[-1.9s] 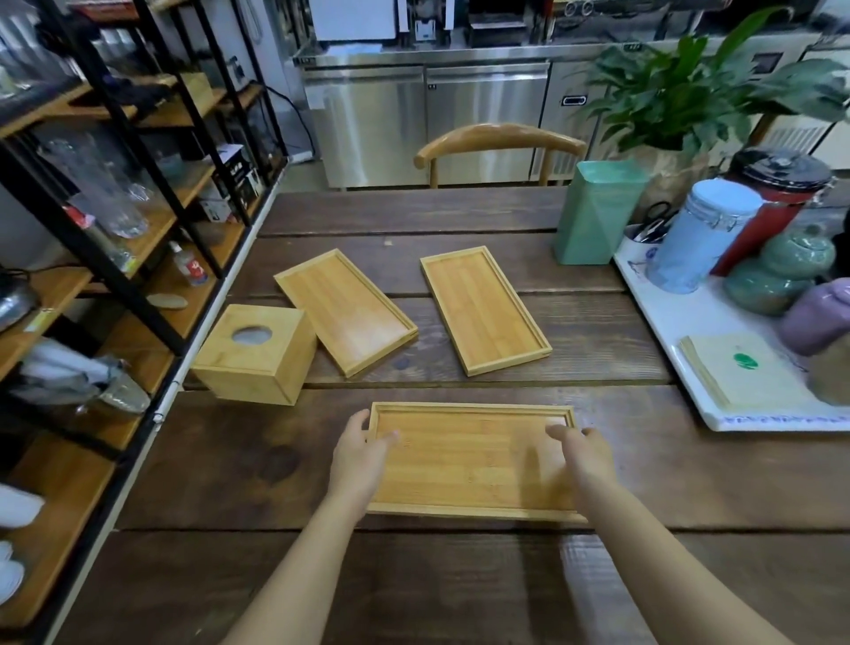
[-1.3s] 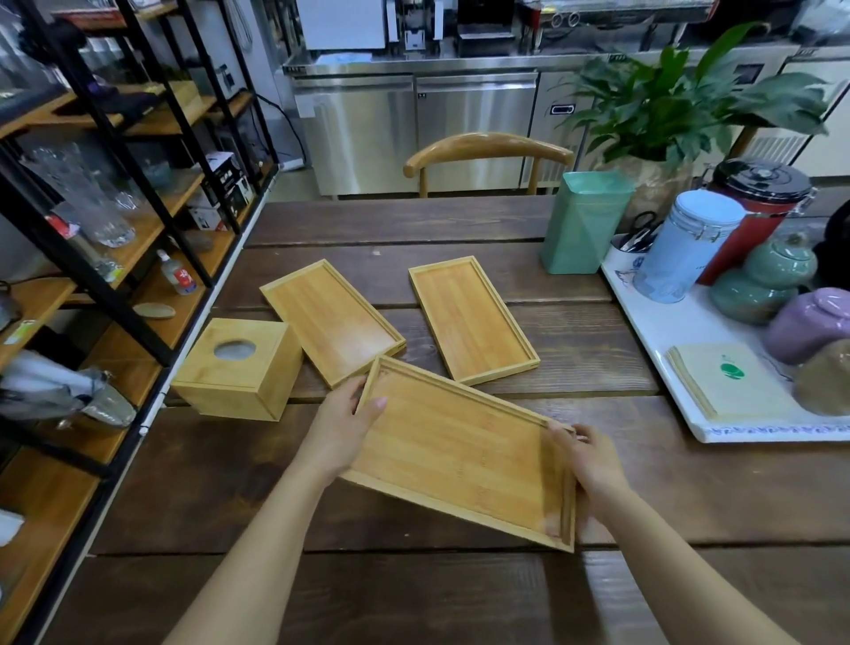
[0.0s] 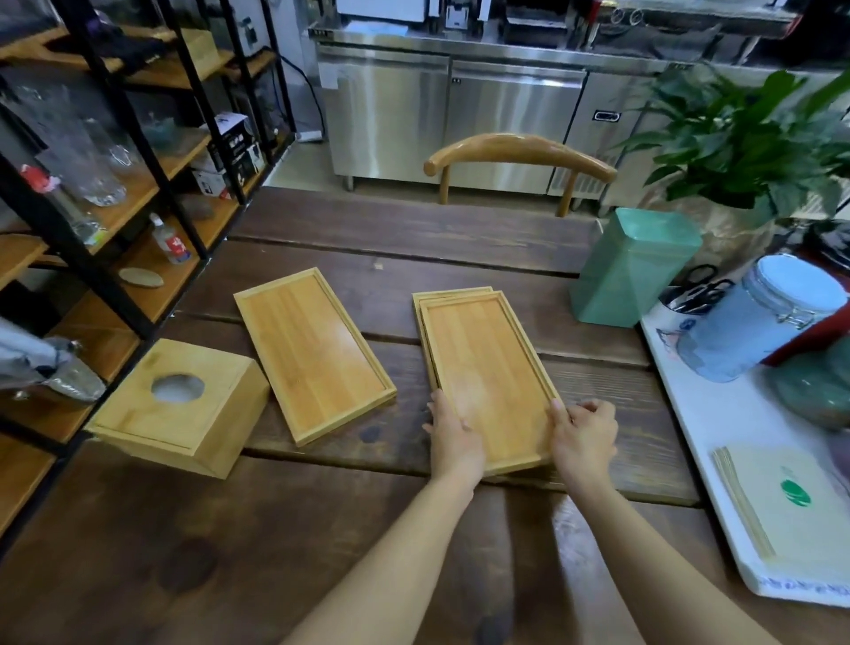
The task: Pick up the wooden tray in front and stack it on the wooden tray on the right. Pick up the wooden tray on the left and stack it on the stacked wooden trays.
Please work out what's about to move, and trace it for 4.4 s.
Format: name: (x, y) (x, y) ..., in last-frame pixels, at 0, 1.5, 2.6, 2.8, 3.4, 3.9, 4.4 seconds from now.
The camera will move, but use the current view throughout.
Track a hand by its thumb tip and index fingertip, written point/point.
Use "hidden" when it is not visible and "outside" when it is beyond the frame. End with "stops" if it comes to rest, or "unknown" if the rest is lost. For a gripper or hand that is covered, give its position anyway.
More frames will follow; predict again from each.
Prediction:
rectangular bamboo tray: (489, 379) (481, 360) stops
rectangular bamboo tray: (313, 352) (313, 352) (484, 345) (486, 349) (485, 355) stops
left hand: (459, 423)/(441, 384) (336, 399)/(289, 376) (452, 396)/(437, 387) (456, 399)/(432, 380) (469, 402)/(436, 377) (468, 407)/(438, 377) (467, 409)/(436, 379)
right hand: (561, 398)/(555, 417) (426, 365)/(428, 343) (553, 372)/(545, 394) (556, 379)/(547, 399) (549, 386)/(540, 400) (546, 386)/(538, 400) (541, 387)/(534, 398)

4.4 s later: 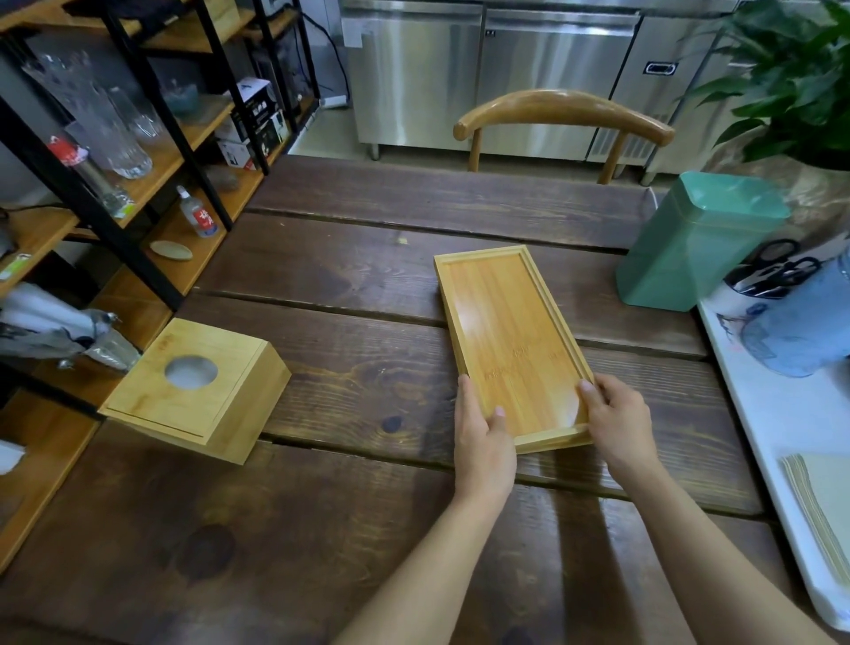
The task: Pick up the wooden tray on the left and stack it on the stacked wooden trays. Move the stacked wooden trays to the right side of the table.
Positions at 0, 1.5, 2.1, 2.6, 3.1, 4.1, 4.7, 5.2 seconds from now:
rectangular bamboo tray: (511, 350) (511, 350) (511, 350) (541, 362) (671, 414) (710, 424) stops
rectangular bamboo tray: (510, 356) (510, 356) (510, 356) (539, 368) (665, 420) (704, 430) stops
rectangular bamboo tray: (514, 342) (515, 344) (518, 344) (538, 354) (661, 404) (701, 413) (707, 416) (713, 418)
left hand: (498, 402)/(464, 367) (531, 442)/(461, 389) (458, 369)/(438, 365) (501, 385)/(484, 366) (624, 431)/(594, 403) (652, 383)/(624, 356) stops
right hand: (582, 379)/(573, 390) (588, 380)/(576, 383) (585, 366)/(578, 368) (611, 394)/(596, 416) (742, 464)/(738, 499) (789, 491)/(796, 460) (794, 492)/(794, 461) (797, 493)/(797, 462)

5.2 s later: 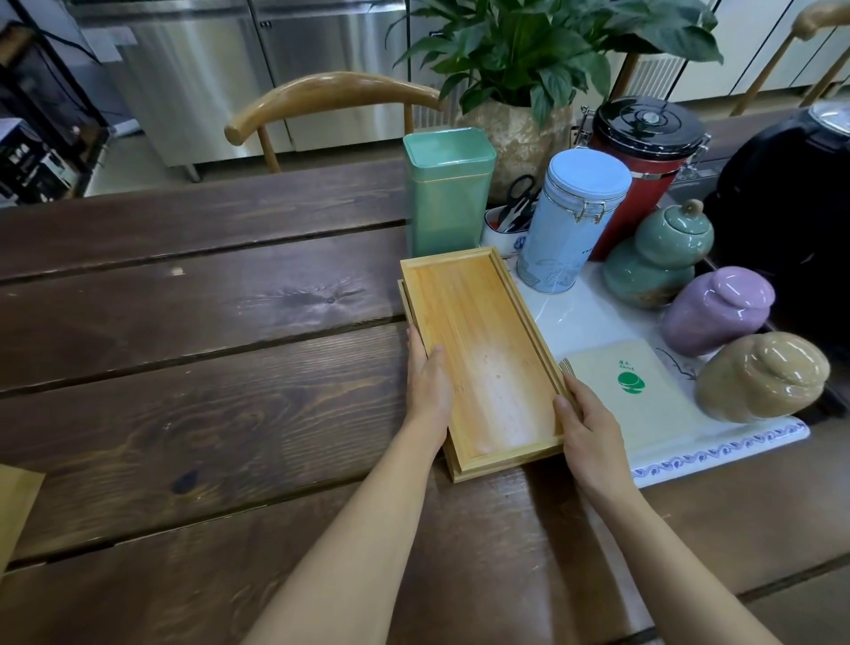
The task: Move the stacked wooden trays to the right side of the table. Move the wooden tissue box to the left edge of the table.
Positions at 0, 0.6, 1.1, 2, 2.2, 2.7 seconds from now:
wooden tissue box with oval hole: (15, 505) (15, 505) (15, 505) (93, 473) (19, 523) outside
left hand: (434, 344)/(411, 318) (424, 335)/(399, 321) (68, 420)/(73, 402) outside outside outside
right hand: (560, 396)/(562, 368) (555, 390)/(568, 361) (252, 409)/(272, 367) outside outside outside

